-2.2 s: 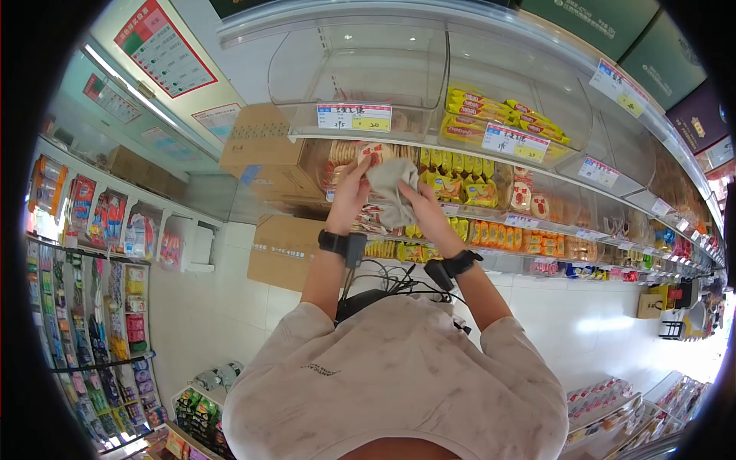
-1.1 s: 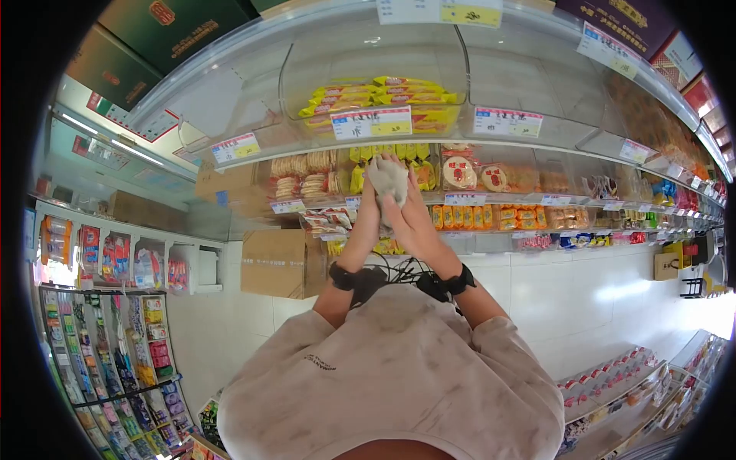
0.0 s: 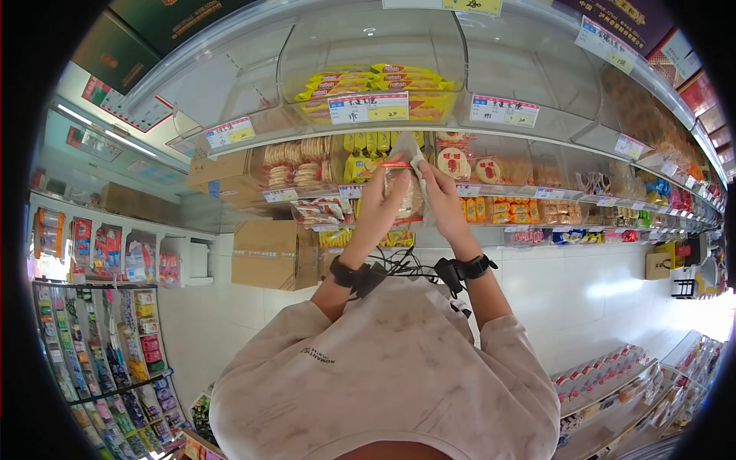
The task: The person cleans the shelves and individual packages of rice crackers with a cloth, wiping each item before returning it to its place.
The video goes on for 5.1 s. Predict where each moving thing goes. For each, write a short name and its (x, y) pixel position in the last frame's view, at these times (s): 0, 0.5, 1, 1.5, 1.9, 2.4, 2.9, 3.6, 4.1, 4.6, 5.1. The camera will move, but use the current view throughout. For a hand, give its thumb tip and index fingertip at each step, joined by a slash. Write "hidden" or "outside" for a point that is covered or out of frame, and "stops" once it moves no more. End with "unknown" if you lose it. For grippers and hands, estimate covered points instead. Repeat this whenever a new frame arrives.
grey cleaning cloth: (412, 161) (421, 166) (376, 184) (412, 196) (420, 210) (428, 211) (430, 210) (491, 226) (509, 197) (525, 159) (488, 157)
round rice cracker packet: (399, 190) (396, 176) (396, 174) (385, 185) (386, 177) (399, 165) (424, 167) (473, 193) (485, 210) (496, 153) (476, 155)
left hand: (409, 174)/(404, 160) (402, 174)/(380, 148) (402, 179)/(407, 198) (375, 164)/(383, 166) (376, 163)/(386, 172) (398, 167)/(398, 160) (425, 172)/(423, 172) (484, 203)/(482, 185) (502, 219)/(503, 203) (507, 168)/(491, 144) (488, 177)/(485, 166)
right hand: (416, 171)/(410, 168) (423, 170)/(418, 157) (389, 181)/(386, 167) (403, 183)/(398, 177) (416, 184)/(407, 189) (419, 193)/(413, 187) (434, 183)/(425, 181) (489, 196)/(481, 204) (511, 197)/(514, 188) (513, 169)/(531, 155) (493, 166)/(494, 149)

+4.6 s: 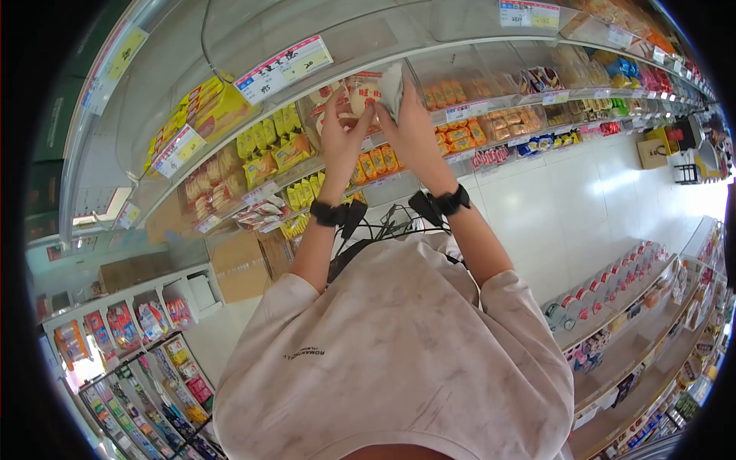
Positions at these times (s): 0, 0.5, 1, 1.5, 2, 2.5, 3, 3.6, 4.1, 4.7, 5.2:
grey cleaning cloth: (392, 90) (374, 100) (346, 134) (282, 203) (265, 175) (214, 214) (191, 191) hidden hidden (192, 208) (200, 217)
round rice cracker packet: (363, 97) (365, 102) (373, 102) (381, 103) stops
left hand: (373, 110)/(348, 91) (382, 122)/(374, 112) (343, 140)/(343, 134) (268, 192)/(264, 183) (233, 201)/(257, 191) (192, 222)/(205, 205) (181, 200)/(191, 190) (190, 173)/(195, 160) (171, 190)/(182, 172) (171, 223)/(181, 212) (178, 228)/(176, 217)
right hand: (379, 108)/(401, 81) (383, 107)/(379, 88) (354, 125)/(348, 122) (296, 231)/(290, 202) (272, 201)/(276, 196) (218, 212)/(219, 189) (186, 196)/(197, 184) (187, 169)/(193, 157) (189, 174)/(191, 160) (192, 219)/(194, 205) (200, 241)/(202, 224)

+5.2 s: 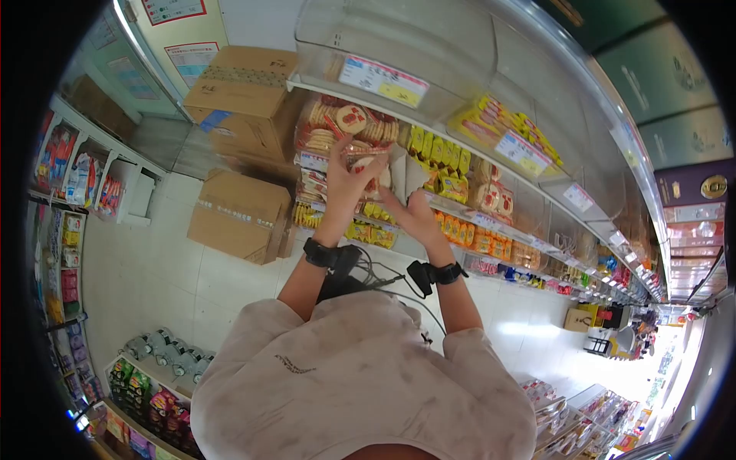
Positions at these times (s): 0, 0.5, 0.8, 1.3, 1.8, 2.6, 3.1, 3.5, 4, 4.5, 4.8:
grey cleaning cloth: (406, 175) (456, 202) (489, 203) (515, 225) (498, 211) (510, 232) (507, 240) (498, 231) (472, 231) (505, 239) (537, 247)
round rice cracker packet: (370, 172) (426, 192) (453, 206) (485, 224) (477, 238) (477, 221) (482, 223) (469, 204) (436, 196) (479, 220) (517, 227)
left hand: (382, 158)/(357, 137) (426, 182)/(431, 173) (482, 209)/(479, 215) (492, 214)/(479, 189) (497, 225)/(486, 218) (494, 220)/(492, 226) (488, 212)/(478, 217) (469, 200)/(460, 219) (439, 213)/(436, 200) (481, 226)/(474, 205) (519, 236)/(515, 217)
right hand: (381, 192)/(384, 177) (453, 212)/(457, 191) (496, 209)/(481, 206) (508, 231)/(514, 212) (505, 217)/(492, 208) (507, 242)/(512, 223) (508, 228)/(494, 228) (497, 221)/(489, 216) (460, 217)/(459, 210) (491, 235)/(491, 230) (529, 243)/(529, 236)

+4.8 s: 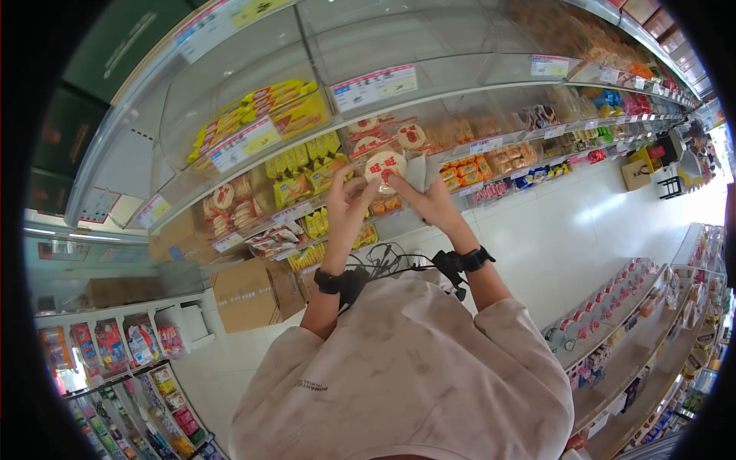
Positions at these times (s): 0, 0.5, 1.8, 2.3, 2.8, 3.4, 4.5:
grey cleaning cloth: (416, 175) (445, 125) (280, 199) (228, 192) (241, 214) (301, 195) (298, 200)
round rice cracker packet: (384, 169) (406, 140) (410, 145) stops
round rice cracker packet: (223, 194) (223, 194) (223, 194) (224, 199) (212, 216) (268, 214) (301, 187)
left hand: (377, 184)/(362, 167) (414, 142)/(402, 131) (220, 209)/(214, 204) (230, 210)/(214, 198) (214, 231)/(199, 219) (245, 215)/(250, 203) (286, 188)/(299, 176)
right hand: (393, 182)/(396, 171) (440, 134)/(449, 105) (279, 199)/(282, 196) (220, 195)/(224, 177) (233, 194)/(236, 198) (286, 199)/(291, 205) (299, 212)/(286, 187)

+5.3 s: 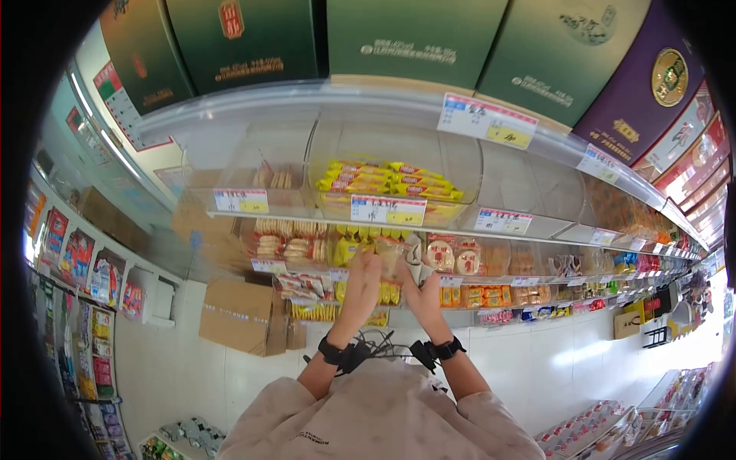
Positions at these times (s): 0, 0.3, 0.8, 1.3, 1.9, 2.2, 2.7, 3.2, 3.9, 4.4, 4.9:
grey cleaning cloth: (415, 260) (385, 284) (389, 298) (388, 283) (434, 275) (452, 301) (509, 301) (538, 291) (496, 264) (476, 241) (459, 256)
round rice cracker packet: (388, 258) (371, 268) (354, 280) (350, 272) (399, 286) (425, 296) (482, 297) (492, 311) (479, 255) (465, 247) hidden
left hand: (373, 262)/(369, 249) (365, 258)/(381, 261) (328, 261)/(345, 264) (346, 270)/(350, 262) (400, 286)/(395, 279) (429, 284)/(426, 281) (477, 295)/(476, 278) (491, 309)/(489, 298) (482, 254)/(472, 236) (465, 269)/(465, 257) (368, 244)/(377, 239)
right hand: (401, 269)/(403, 253) (374, 283)/(372, 252) (378, 278)/(372, 268) (370, 279)/(369, 274) (420, 283)/(426, 270) (434, 301)/(431, 285) (514, 290)/(502, 281) (526, 290)/(530, 277) (489, 264)/(498, 250) (468, 251)/(481, 239) (442, 263)/(451, 240)

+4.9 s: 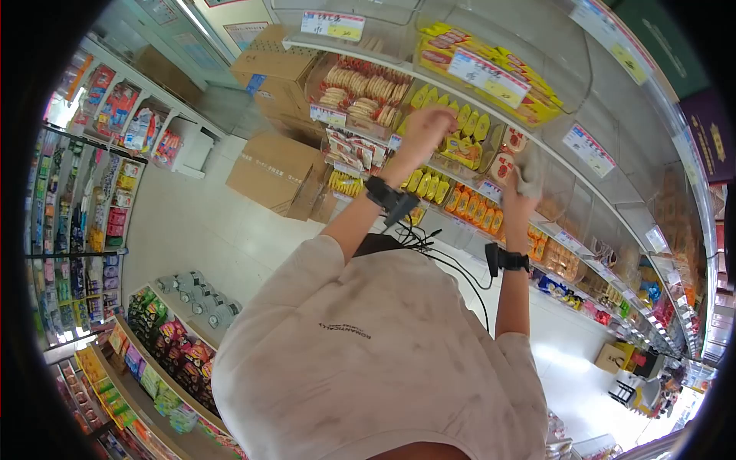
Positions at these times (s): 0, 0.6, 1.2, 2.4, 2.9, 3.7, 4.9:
grey cleaning cloth: (530, 172) (375, 78) hidden (378, 97) (387, 106) (407, 161) (513, 323)
round rice cracker packet: hidden hidden hidden (344, 71) (350, 97) (388, 163) (498, 323)
left hand: (447, 117)/(456, 117) (350, 60)/(345, 50) (358, 57)/(356, 47) (345, 67)/(348, 59) (346, 89)/(349, 88) (391, 160)/(393, 169) (494, 318)/(498, 302)
right hand: (511, 171)/(528, 153) (377, 59)/(387, 58) (375, 63)/(383, 63) (374, 82)/(381, 80) (373, 97)/(383, 97) (401, 139)/(404, 122) (518, 313)/(517, 290)

